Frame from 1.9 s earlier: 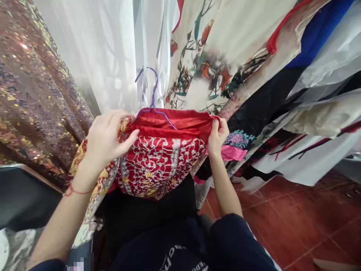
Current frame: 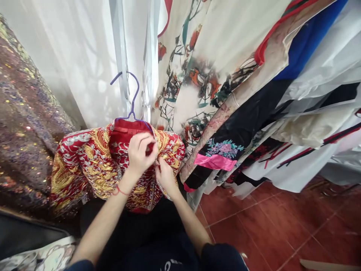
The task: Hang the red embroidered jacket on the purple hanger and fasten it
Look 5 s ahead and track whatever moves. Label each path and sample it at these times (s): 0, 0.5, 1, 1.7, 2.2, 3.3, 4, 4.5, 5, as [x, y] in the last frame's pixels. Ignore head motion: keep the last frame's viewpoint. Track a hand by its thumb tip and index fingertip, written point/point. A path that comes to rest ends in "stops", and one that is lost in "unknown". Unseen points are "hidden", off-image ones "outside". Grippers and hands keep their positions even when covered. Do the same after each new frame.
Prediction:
red embroidered jacket: [107, 162] [116, 155] [138, 156] [124, 156] [115, 161] [118, 161] [129, 163] stops
left hand: [158, 144]/[157, 140] [150, 158]/[149, 157] [142, 151]/[140, 156] [147, 168]/[143, 168] [131, 168]/[129, 170] [132, 167]/[130, 168] [134, 185]/[133, 182] [131, 177]/[131, 179] [110, 193]/[108, 197]
right hand: [157, 165]/[153, 163] [187, 139]/[183, 142] [186, 139]/[186, 144] [177, 147]/[180, 143] [170, 141]/[172, 135] [168, 145]/[171, 140] [174, 150]/[176, 145] [180, 161]/[181, 161] [125, 185]/[121, 180]

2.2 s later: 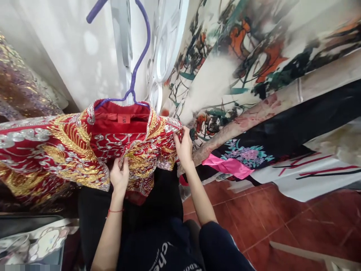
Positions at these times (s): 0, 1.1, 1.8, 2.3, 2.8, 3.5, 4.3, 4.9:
red embroidered jacket: [107, 151] [111, 150] [124, 153] [126, 150] [124, 152] [126, 157] [130, 151] [130, 142]
left hand: [127, 158]/[125, 159] [128, 157]/[125, 156] [129, 177]/[129, 173] [127, 167]/[127, 167] [102, 183]/[100, 187] [86, 212]/[93, 221] [131, 179]/[129, 182] [124, 193]/[122, 192]
right hand: [176, 133]/[180, 126] [174, 137]/[177, 131] [181, 145]/[183, 138] [185, 158]/[186, 157] [117, 186]/[111, 180] [74, 179]/[68, 177] [136, 175]/[137, 176] [134, 188]/[132, 188]

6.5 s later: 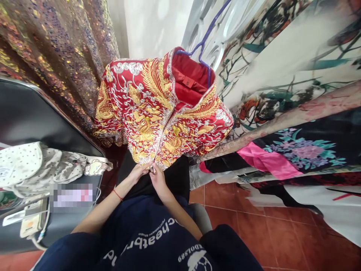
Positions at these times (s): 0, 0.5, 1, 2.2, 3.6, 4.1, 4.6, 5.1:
left hand: [152, 164]/[148, 166] [152, 163]/[151, 165] [151, 163]/[150, 162] [154, 166]/[152, 164] [154, 158]/[153, 159] [155, 156]/[155, 155] [158, 147]/[155, 148] [163, 136]/[163, 135]
right hand: [153, 165]/[153, 165] [153, 164]/[153, 166] [151, 166]/[149, 172] [155, 165]/[155, 168] [154, 154]/[152, 158] [157, 148]/[154, 152] [165, 130]/[159, 134] [166, 126]/[160, 130]

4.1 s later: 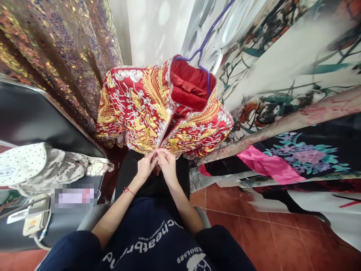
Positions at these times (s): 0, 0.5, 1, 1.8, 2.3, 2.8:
left hand: [156, 158]/[156, 157] [159, 149]/[156, 150] [163, 138]/[164, 137] [169, 108]/[174, 100] [158, 85]/[154, 60] [133, 54]/[134, 62]
right hand: [158, 150]/[155, 154] [164, 133]/[159, 136] [166, 129]/[161, 133] [171, 112]/[167, 124] [208, 120]/[218, 107] [216, 108]/[215, 107]

